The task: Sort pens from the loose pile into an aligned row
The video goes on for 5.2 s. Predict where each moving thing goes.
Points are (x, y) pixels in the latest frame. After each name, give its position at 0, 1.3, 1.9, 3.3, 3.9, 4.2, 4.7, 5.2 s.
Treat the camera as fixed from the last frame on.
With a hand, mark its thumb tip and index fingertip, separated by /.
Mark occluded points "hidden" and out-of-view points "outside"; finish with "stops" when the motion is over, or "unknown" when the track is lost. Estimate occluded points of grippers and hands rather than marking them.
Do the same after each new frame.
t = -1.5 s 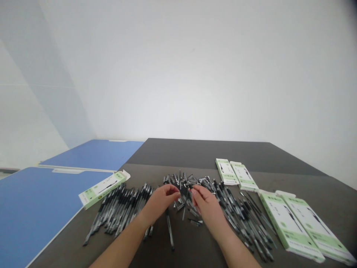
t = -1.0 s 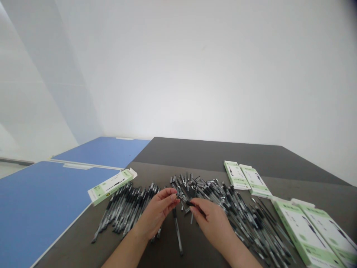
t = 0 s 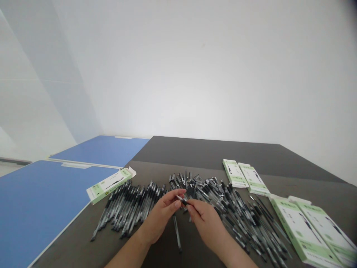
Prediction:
black gel pen: (190, 204) (189, 204) (190, 203) (208, 184) (209, 186) (217, 185) (216, 184) (211, 183)
left hand: (181, 201)/(184, 196) (181, 199)/(185, 198) (168, 189)/(171, 190) (183, 182)/(184, 183) (186, 181)/(187, 180) (187, 181)/(188, 181) (192, 185)/(192, 185) (191, 181)/(193, 181)
right hand: (189, 206)/(184, 211) (188, 206)/(185, 215) (190, 203)/(187, 212) (210, 185)/(205, 194) (212, 186)/(205, 193) (220, 183)/(210, 185) (218, 183)/(211, 186) (212, 186)/(207, 191)

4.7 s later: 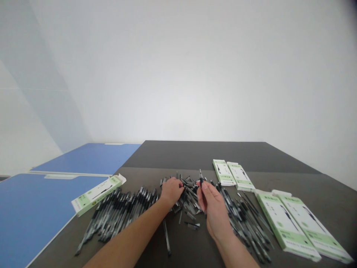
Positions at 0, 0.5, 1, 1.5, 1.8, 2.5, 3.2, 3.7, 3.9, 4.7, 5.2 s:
black gel pen: (202, 185) (195, 184) (176, 201) (172, 205) (171, 206) (165, 206) (165, 205) (166, 203) (166, 205) (187, 191) (190, 190)
left hand: (183, 188)/(183, 188) (180, 184)/(182, 184) (163, 194)/(162, 189) (161, 200)/(164, 194) (162, 200)/(164, 192) (169, 205)/(169, 203) (167, 204)/(171, 198) (168, 202)/(172, 199) (168, 203)/(171, 201) (172, 198)/(173, 202) (177, 205)/(177, 206)
right hand: (203, 184)/(198, 187) (198, 187)/(194, 192) (184, 204)/(180, 200) (182, 208)/(178, 205) (181, 210)/(177, 207) (179, 210)/(175, 208) (179, 210)/(174, 208) (180, 210)/(174, 207) (179, 210)/(174, 209) (193, 188)/(190, 193) (193, 189)/(190, 197)

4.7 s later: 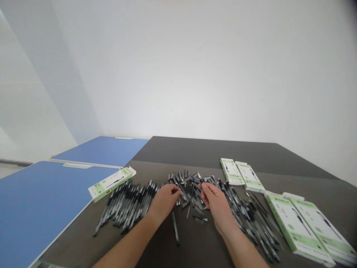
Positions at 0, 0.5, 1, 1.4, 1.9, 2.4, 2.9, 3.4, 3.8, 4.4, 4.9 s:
black gel pen: (202, 185) (201, 183) (189, 200) (189, 201) (186, 200) (187, 215) (167, 203) (167, 226) stops
thin pen refill: hidden hidden hidden hidden hidden hidden hidden (187, 210) (187, 210) (187, 210) (187, 200)
clear pen cap: hidden (186, 198) (171, 183) (177, 190) (180, 193) hidden hidden hidden hidden hidden hidden
left hand: (181, 193)/(181, 196) (185, 199)/(185, 200) (169, 185)/(170, 184) (177, 191)/(178, 191) (182, 192)/(184, 197) (162, 210)/(167, 207) (157, 212)/(163, 206) (159, 210)/(166, 205) (171, 205)/(178, 201) (167, 206)/(174, 204) (189, 203)/(186, 206)
right hand: (202, 184)/(198, 188) (202, 184)/(198, 193) (187, 200)/(184, 205) (187, 201)/(184, 207) (184, 200)/(185, 211) (183, 207)/(179, 197) (169, 213)/(170, 202) (212, 204)/(209, 205) (219, 202)/(216, 205) (227, 220)/(227, 224) (210, 195)/(210, 201)

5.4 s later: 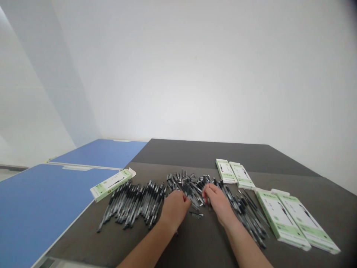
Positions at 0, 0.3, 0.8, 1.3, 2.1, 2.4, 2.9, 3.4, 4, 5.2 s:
black gel pen: (208, 199) (196, 199) (195, 204) (192, 204) (190, 204) (190, 204) (190, 205) (190, 205) (190, 205) (194, 195)
thin pen refill: (186, 197) (188, 196) (190, 195) (164, 179) (164, 180) (164, 180) (164, 180) (164, 180) (165, 180) hidden
left hand: (186, 199)/(185, 203) (190, 202)/(190, 207) (189, 195)/(192, 198) (163, 178)/(164, 179) (161, 177)/(162, 178) (161, 178)/(163, 179) (162, 178)/(163, 179) (161, 178)/(163, 179) (162, 178)/(163, 179) (175, 188)/(177, 187)
right hand: (205, 188)/(204, 196) (195, 188)/(195, 197) (192, 193)/(192, 199) (191, 202)/(191, 208) (190, 207)/(190, 212) (190, 207)/(190, 212) (191, 207)/(191, 212) (190, 207)/(190, 211) (190, 207)/(190, 211) (194, 197)/(196, 203)

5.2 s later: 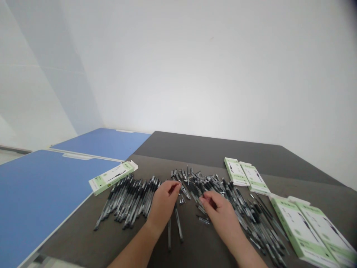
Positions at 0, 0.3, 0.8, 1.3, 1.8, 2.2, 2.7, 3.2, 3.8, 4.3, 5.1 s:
black gel pen: (202, 197) (203, 198) (202, 199) (195, 205) (194, 206) (196, 205) (198, 205) (197, 204) (196, 203) (196, 204) (227, 188)
silver pen tip: hidden hidden (183, 193) (178, 183) (182, 185) (185, 187) (186, 189) (187, 191) (187, 191) (189, 191) (222, 172)
left hand: (182, 188)/(183, 187) (181, 201)/(180, 202) (184, 195)/(184, 199) (177, 183)/(180, 186) (184, 187)/(185, 188) (186, 189)/(186, 191) (185, 190)/(188, 190) (187, 191)/(190, 190) (188, 191)/(191, 192) (189, 192)/(192, 194) (193, 182)/(195, 183)
right hand: (202, 200)/(204, 206) (202, 199)/(203, 204) (201, 200)/(202, 206) (195, 210)/(195, 217) (195, 211)/(195, 217) (195, 209)/(195, 215) (197, 201)/(192, 204) (195, 206)/(192, 204) (194, 204)/(190, 202) (193, 204)/(191, 210) (222, 183)/(218, 188)

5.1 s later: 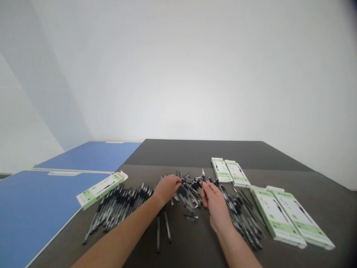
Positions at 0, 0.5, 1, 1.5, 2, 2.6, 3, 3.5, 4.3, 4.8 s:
black gel pen: (205, 185) (205, 185) (183, 204) (181, 205) (176, 199) (167, 217) (163, 217) (158, 216) hidden hidden
clear pen cap: hidden (192, 207) (163, 186) (170, 195) (169, 190) hidden hidden hidden hidden hidden
left hand: (181, 184)/(183, 186) (190, 209)/(193, 209) (160, 189)/(160, 186) (170, 195)/(170, 193) (168, 196)/(171, 189) (156, 229)/(166, 221) (151, 218)/(160, 210) (153, 215)/(161, 206) (166, 200)/(173, 193) (166, 193)/(172, 188)
right hand: (203, 182)/(201, 187) (203, 182)/(201, 188) (181, 205)/(180, 213) (182, 208)/(178, 213) (180, 205)/(179, 212) (175, 221)/(173, 211) (161, 209)/(160, 208) (174, 211)/(174, 212) (202, 194)/(202, 197) (197, 188)/(196, 191)

